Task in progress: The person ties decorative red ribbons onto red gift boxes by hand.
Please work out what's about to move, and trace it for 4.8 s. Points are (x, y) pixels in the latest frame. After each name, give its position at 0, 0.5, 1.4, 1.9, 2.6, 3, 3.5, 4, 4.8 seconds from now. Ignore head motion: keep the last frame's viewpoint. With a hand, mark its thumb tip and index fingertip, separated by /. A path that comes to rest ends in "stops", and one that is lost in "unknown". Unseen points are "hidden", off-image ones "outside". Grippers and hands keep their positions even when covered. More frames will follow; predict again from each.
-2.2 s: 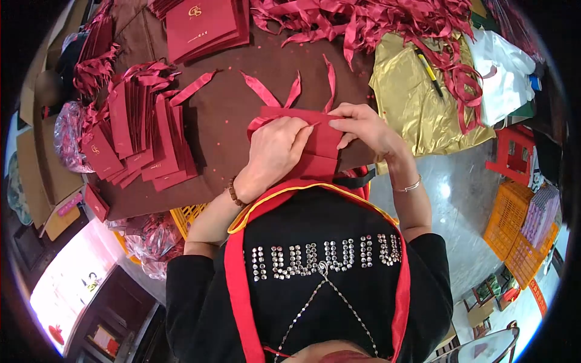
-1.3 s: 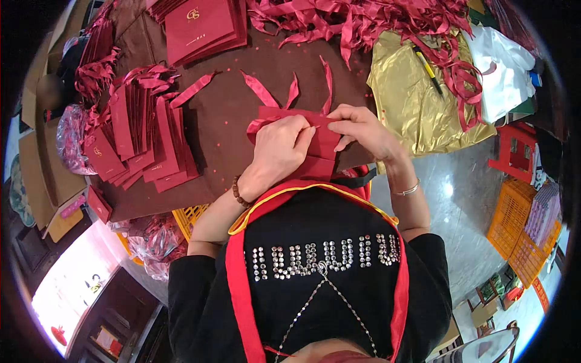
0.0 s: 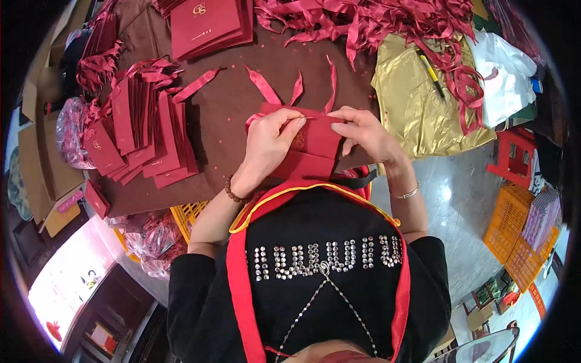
red paper gift bag with gold logo: (304, 142) (306, 143) (308, 143) (308, 143) (302, 152) (291, 150) (292, 152) (287, 148) (296, 150)
red satin ribbon: (254, 121) (255, 124) (259, 121) (259, 123) (250, 117) (285, 143) (295, 142) (307, 121) (305, 110)
left hand: (301, 121)/(299, 117) (312, 128)/(304, 129) (316, 128)/(312, 130) (316, 129)/(311, 130) (313, 117)/(310, 114) (316, 123)/(304, 126) (316, 115)/(310, 117) (343, 23)/(346, 28) (295, 129)/(291, 118)
right hand: (332, 126)/(324, 122) (327, 129)/(323, 126) (329, 137)/(325, 128) (330, 135)/(324, 127) (326, 139)/(324, 129) (325, 139)/(325, 128) (324, 139)/(323, 128) (316, 139)/(313, 134) (317, 130)/(316, 126)

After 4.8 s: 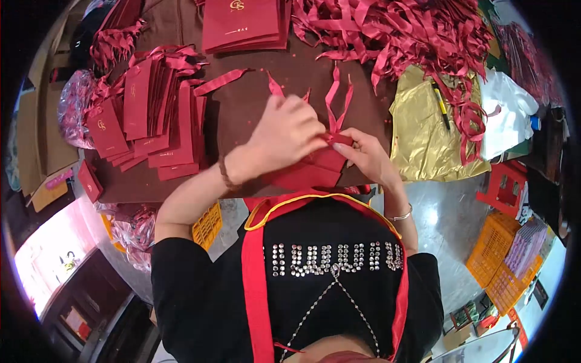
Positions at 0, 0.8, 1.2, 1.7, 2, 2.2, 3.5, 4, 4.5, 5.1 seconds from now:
red paper gift bag with gold logo: (310, 162) (304, 156) (303, 159) (301, 133) (301, 120) (238, 80) (131, 106) stops
red paper gift bag with gold logo: (241, 16) (241, 16) (241, 16) (241, 16) (241, 16) (241, 16) (260, 20) (255, 9) (331, 130) (335, 130)
red satin ribbon: (332, 127) (310, 147) (308, 149) (328, 116) (323, 92) (249, 39) hidden hidden hidden hidden
left hand: (319, 143)/(318, 132) (281, 95)/(280, 93) (301, 110)/(294, 107) (262, 78)/(263, 69) (267, 120)/(276, 107) (197, 113)/(193, 83) (240, 26)/(223, 20) (228, 23)/(202, 9) (306, 112)/(309, 88) outside
right hand: (337, 147)/(335, 142) (337, 149)/(332, 146) (336, 153)/(333, 149) (341, 145)/(341, 141) (344, 125)/(342, 110) (346, 111)/(354, 88) (280, 40)/(297, 18) (278, 55)/(306, 20) (347, 119)/(361, 88) (345, 122)/(344, 106)

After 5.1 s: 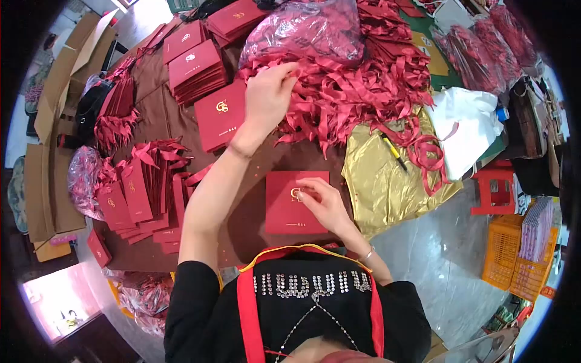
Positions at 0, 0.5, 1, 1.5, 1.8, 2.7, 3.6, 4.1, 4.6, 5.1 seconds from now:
red paper gift bag with gold logo: (297, 201) (294, 202) (295, 201) (296, 202) (294, 205) (290, 219) (298, 221) stops
red satin ribbon: hidden (242, 188) (216, 196) (213, 197) (213, 200) (230, 201) (233, 200) stops
left hand: (291, 80)/(294, 65) (224, 207)/(232, 201) (260, 176)/(257, 168) (260, 178)/(258, 174) (258, 180)/(256, 177) (269, 212)/(268, 203) (280, 205)/(279, 202) (278, 210)/(279, 207) (283, 216)/(282, 210) (284, 210)/(284, 207)
right hand: (300, 195)/(298, 182) (311, 182)/(310, 171) (302, 170)/(297, 163) (303, 173)/(295, 168) (296, 180)/(294, 171) (296, 201)/(298, 192) (299, 202)/(292, 198) (297, 208)/(288, 198) stops

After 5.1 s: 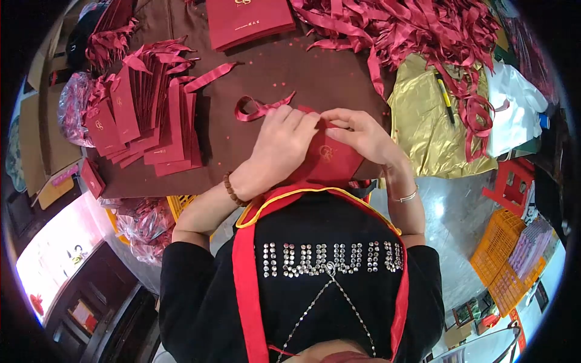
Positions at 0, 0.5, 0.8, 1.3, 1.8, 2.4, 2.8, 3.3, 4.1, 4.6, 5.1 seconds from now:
red paper gift bag with gold logo: (324, 150) (314, 157) (305, 158) (302, 159) (313, 153) (323, 147) (322, 151) (321, 150) (311, 148) (310, 148) (306, 150)
red satin ribbon: (251, 109) (245, 104) (268, 139) (286, 147) (317, 110) (292, 115) (278, 120) (262, 121) (269, 121) (268, 120) (261, 111)
left hand: (311, 131)/(312, 127) (305, 115)/(301, 116) (293, 134)/(301, 132) (315, 119)/(311, 122) (302, 114)/(304, 84) (269, 122)/(266, 106) (248, 121)/(253, 109) (188, 149)/(204, 114) (312, 155)/(315, 143) (315, 138)/(315, 132) (311, 117)/(311, 114)
right hand: (330, 131)/(319, 115) (324, 139)/(318, 125) (317, 147)/(314, 135) (315, 155)/(306, 142) (323, 132)/(320, 116) (348, 145)/(359, 130) (348, 156)/(352, 140) (347, 146)/(348, 136) (329, 139)/(332, 130) (334, 142)/(325, 134) (331, 135)/(319, 129)

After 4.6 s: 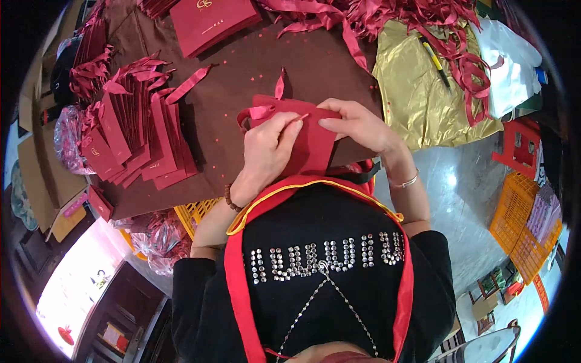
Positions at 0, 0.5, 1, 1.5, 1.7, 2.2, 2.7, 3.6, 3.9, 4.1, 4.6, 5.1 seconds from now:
red paper gift bag with gold logo: (298, 136) (294, 139) (292, 137) (294, 137) (294, 136) (294, 138) (293, 138) (286, 148) (280, 154) (282, 153) (283, 155) (274, 155)
red satin ribbon: (248, 115) (239, 108) (237, 110) (242, 110) (243, 111) (239, 112) (238, 114) (290, 133) (267, 149) (267, 151) (271, 146) (274, 166)
left hand: (300, 125)/(299, 118) (292, 104)/(291, 101) (292, 114)/(292, 109) (300, 120)/(296, 122) (303, 123)/(297, 128) (302, 126)/(298, 126) (300, 129)/(298, 127) (288, 113)/(287, 109) (296, 120)/(292, 116) (296, 122)/(291, 120) (299, 118)/(294, 115) (304, 63)/(298, 64)
right hand: (321, 125)/(311, 119) (316, 119)/(304, 115) (318, 115)/(310, 117) (317, 118)/(312, 117) (319, 120)/(319, 116) (318, 128)/(316, 119) (319, 130)/(315, 121) (312, 135)/(310, 122) (309, 134)/(311, 125) (312, 137)/(315, 126) (312, 136)/(310, 126) (305, 145)/(303, 137)

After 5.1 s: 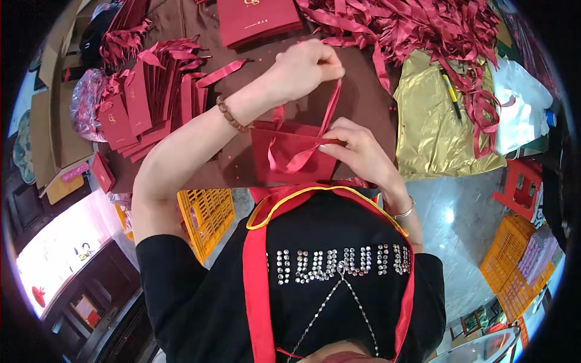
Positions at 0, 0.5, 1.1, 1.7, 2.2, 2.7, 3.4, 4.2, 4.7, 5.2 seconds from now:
red paper gift bag with gold logo: (294, 153) (298, 149) (298, 146) (294, 141) (295, 143) (291, 148) (297, 142) (290, 146) (283, 136) (286, 134)
red satin ribbon: (292, 164) (308, 137) (308, 131) (295, 131) (300, 133) (297, 136) (302, 128) (297, 135) (296, 118) (295, 113)
left hand: (337, 74)/(331, 74) (336, 66)/(336, 53) (278, 145)/(287, 129) (275, 132)/(275, 125) (280, 117)/(271, 111) (290, 83)/(293, 91) (282, 126)/(278, 125) (289, 102)/(280, 98) (252, 76)/(257, 55) (271, 112)/(274, 89)
right hand: (325, 149)/(324, 141) (329, 143)/(330, 135) (327, 135)/(328, 128) (323, 135)/(322, 127) (324, 139)/(324, 133) (323, 148)/(322, 140) (323, 140)/(324, 135) (317, 146)/(318, 131) (320, 145)/(325, 124) (318, 138)/(325, 105)

